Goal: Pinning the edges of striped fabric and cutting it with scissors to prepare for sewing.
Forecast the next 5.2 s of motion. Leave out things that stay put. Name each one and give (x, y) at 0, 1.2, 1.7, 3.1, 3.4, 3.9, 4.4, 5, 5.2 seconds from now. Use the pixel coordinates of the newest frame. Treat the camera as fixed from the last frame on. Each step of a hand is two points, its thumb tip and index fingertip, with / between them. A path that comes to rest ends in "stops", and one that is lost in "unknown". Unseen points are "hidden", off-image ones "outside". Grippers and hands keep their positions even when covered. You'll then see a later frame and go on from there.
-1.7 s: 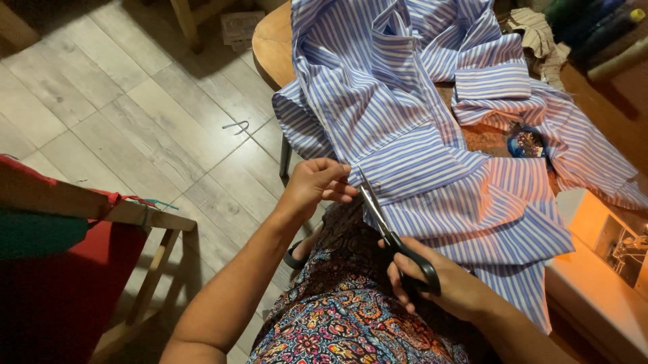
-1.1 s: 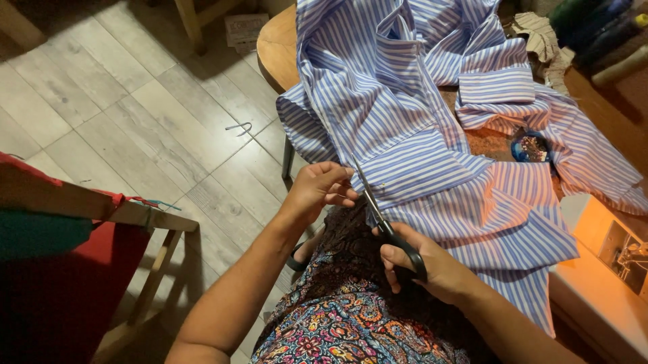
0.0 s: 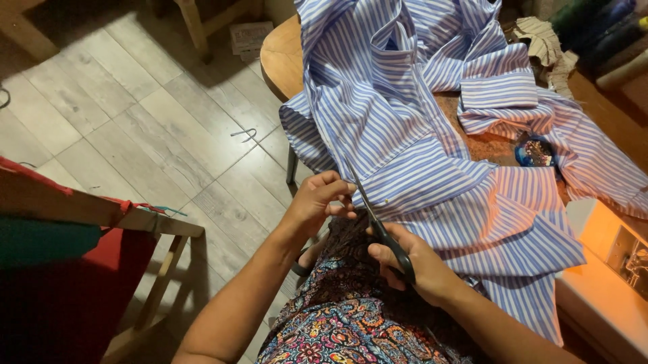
black-handled scissors: (378, 224) (373, 222) (372, 223) (371, 222) (371, 222) (376, 223) (400, 263) (372, 247) (371, 249)
left hand: (355, 186)/(346, 192) (352, 193)/(343, 198) (348, 194)/(340, 200) (327, 181)/(324, 184) (302, 155)/(295, 153) (323, 45)/(315, 67) (344, 30)/(360, 48) (354, 198)/(347, 197) (354, 196)/(346, 202)
right hand: (371, 250)/(366, 235) (369, 253)/(364, 231) (366, 253)/(360, 232) (367, 252)/(359, 232) (367, 251)/(359, 232) (373, 258)/(367, 237) (387, 298)/(383, 268) (361, 281)/(359, 254) (362, 286)/(357, 255)

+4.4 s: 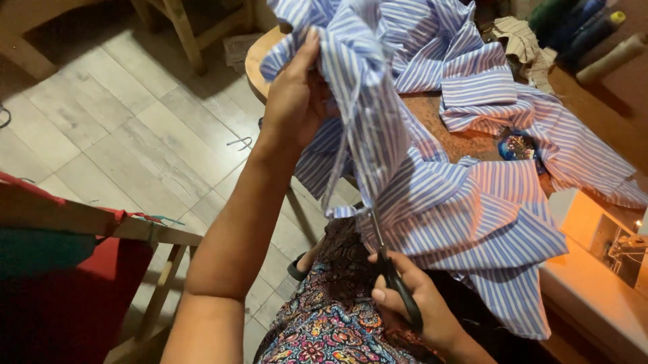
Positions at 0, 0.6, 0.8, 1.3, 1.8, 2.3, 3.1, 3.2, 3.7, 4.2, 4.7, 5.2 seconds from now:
black-handled scissors: (385, 258) (358, 244) (358, 246) (359, 234) (360, 235) (358, 227) (354, 215) stops
blue and white striped shirt: (405, 147) (393, 156) (395, 157) (396, 156) (395, 156) (395, 154) (391, 158) (391, 158) (387, 157) stops
left hand: (315, 37)/(332, 53) (336, 196)/(330, 196) (338, 195)/(330, 201) (340, 197)/(334, 203) (339, 198)/(330, 204) (339, 199)/(327, 207) (336, 200)/(326, 207) (333, 200)/(324, 206) (303, 151)/(293, 128) (300, 123)/(297, 125) (282, 147)/(284, 147) (281, 102)/(285, 98)
right hand: (373, 293)/(369, 264) (348, 277)/(346, 252) (349, 282)/(345, 253) (349, 270)/(347, 244) (354, 270)/(350, 246) (354, 261)/(350, 240) (349, 245)/(346, 228) (349, 244)/(345, 226) (353, 244)/(350, 229) stops

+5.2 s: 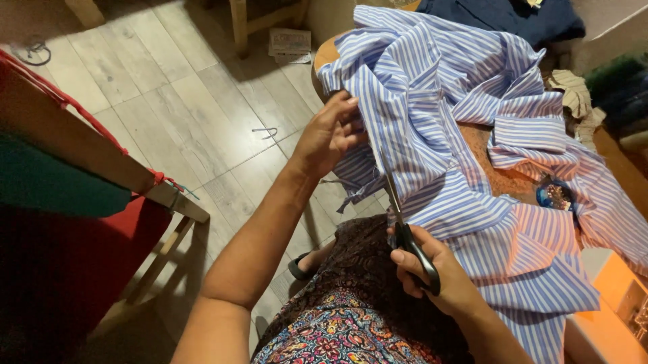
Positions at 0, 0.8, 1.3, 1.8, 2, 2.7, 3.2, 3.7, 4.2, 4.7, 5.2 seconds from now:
black-handled scissors: (401, 224) (397, 227) (420, 270) (386, 261) (368, 246) (367, 241) (370, 240) (380, 240) stops
left hand: (358, 102)/(360, 98) (353, 234)/(365, 222) (340, 231)/(352, 229) (342, 236)/(347, 230) (342, 237)/(343, 229) (328, 249)/(345, 233) (349, 224)/(348, 219) (350, 220)/(352, 216) (357, 222)/(354, 214) (354, 224)/(346, 213) (353, 231)/(349, 217)
right hand: (393, 255)/(389, 237) (392, 257)/(384, 238) (422, 310)/(401, 280) (371, 294)/(370, 258) (354, 285)/(350, 243) (357, 281)/(346, 237) (358, 279)/(348, 236) (366, 277)/(360, 235) (364, 277)/(360, 229) stops

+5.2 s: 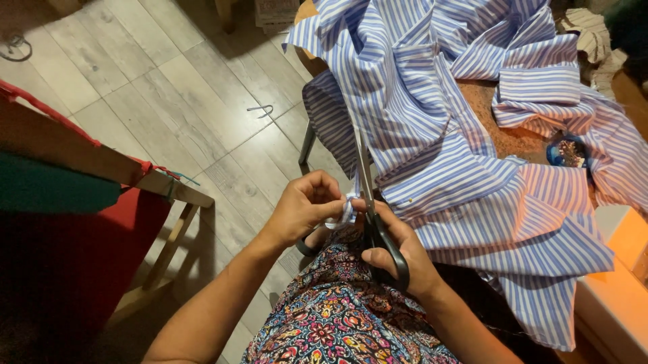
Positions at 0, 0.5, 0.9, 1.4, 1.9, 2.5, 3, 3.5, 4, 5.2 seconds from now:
black-handled scissors: (372, 215) (375, 216) (374, 217) (377, 224) (380, 225) (383, 229) (385, 230) (388, 231) stops
left hand: (347, 207)/(342, 194) (355, 206)/(359, 192) (354, 198)/(355, 189) (363, 184)/(363, 178) (365, 172)/(369, 166) (360, 132)/(364, 128) (354, 107)/(354, 105) (345, 96)/(334, 93) (340, 92)/(327, 63) (338, 98)/(341, 68)
right hand: (360, 255)/(351, 204) (365, 252)/(356, 200) (364, 258)/(357, 210) (368, 263)/(360, 215) (371, 262)/(361, 214) (375, 269)/(367, 218) (377, 271)/(369, 219) (380, 271)/(372, 219) stops

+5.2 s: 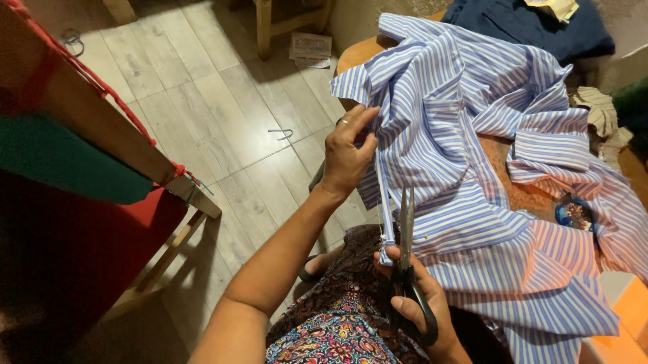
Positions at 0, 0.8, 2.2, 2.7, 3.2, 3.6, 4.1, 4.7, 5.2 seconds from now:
black-handled scissors: (405, 263) (403, 263) (423, 212) (420, 210) (421, 211) (456, 246) (443, 269) (512, 136) (522, 96)
blue and white striped shirt: (458, 189) (457, 190) (467, 176) (466, 177) (467, 178) (460, 178) (454, 184) (450, 169) (464, 164)
left hand: (370, 134)/(377, 109) (372, 133)/(373, 93) (422, 165)/(419, 113) (426, 165)/(418, 115) (426, 165)/(419, 115) (389, 154)/(378, 108) (394, 194)/(380, 182) (365, 114)/(356, 139) (402, 40)/(398, 60)
right hand: (394, 299)/(390, 249) (391, 299)/(388, 250) (407, 241)/(400, 215) (404, 238)/(397, 213) (403, 238)/(397, 215) (441, 282)/(431, 246) (409, 301)/(425, 265) (469, 154)/(507, 138) (491, 127)/(519, 102)

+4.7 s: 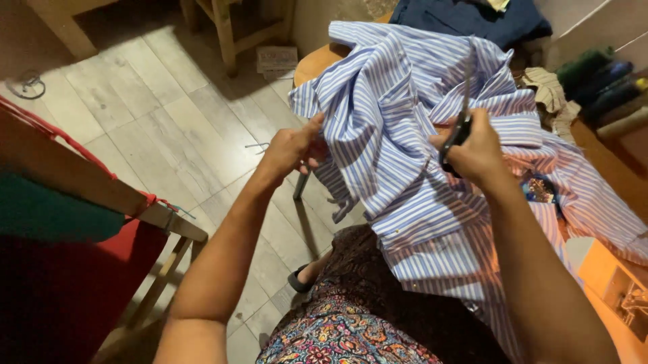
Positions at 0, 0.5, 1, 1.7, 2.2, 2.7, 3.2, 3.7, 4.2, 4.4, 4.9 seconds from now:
black-handled scissors: (462, 123) (464, 85) outside (490, 285) (477, 295) (441, 250) (437, 252) (439, 253) (437, 237) stops
blue and white striped shirt: (410, 162) (422, 155) (481, 171) (456, 178) stops
left hand: (322, 120)/(319, 145) (343, 47)/(345, 65) (380, 89)/(394, 81) (425, 204)/(426, 188) (426, 200)/(412, 210) (420, 203)/(412, 210) (420, 203)/(414, 211) (421, 205)/(412, 212) (419, 207)/(411, 213) stops
right hand: (426, 145)/(459, 126) (442, 117)/(463, 91) (619, 210)/outside (472, 315)/(463, 285) (484, 328)/(455, 304) (436, 274)/(423, 250) (430, 278)/(421, 252) (433, 283)/(422, 254) (433, 262)/(417, 240) (433, 261)/(418, 242) (435, 262)/(421, 249)

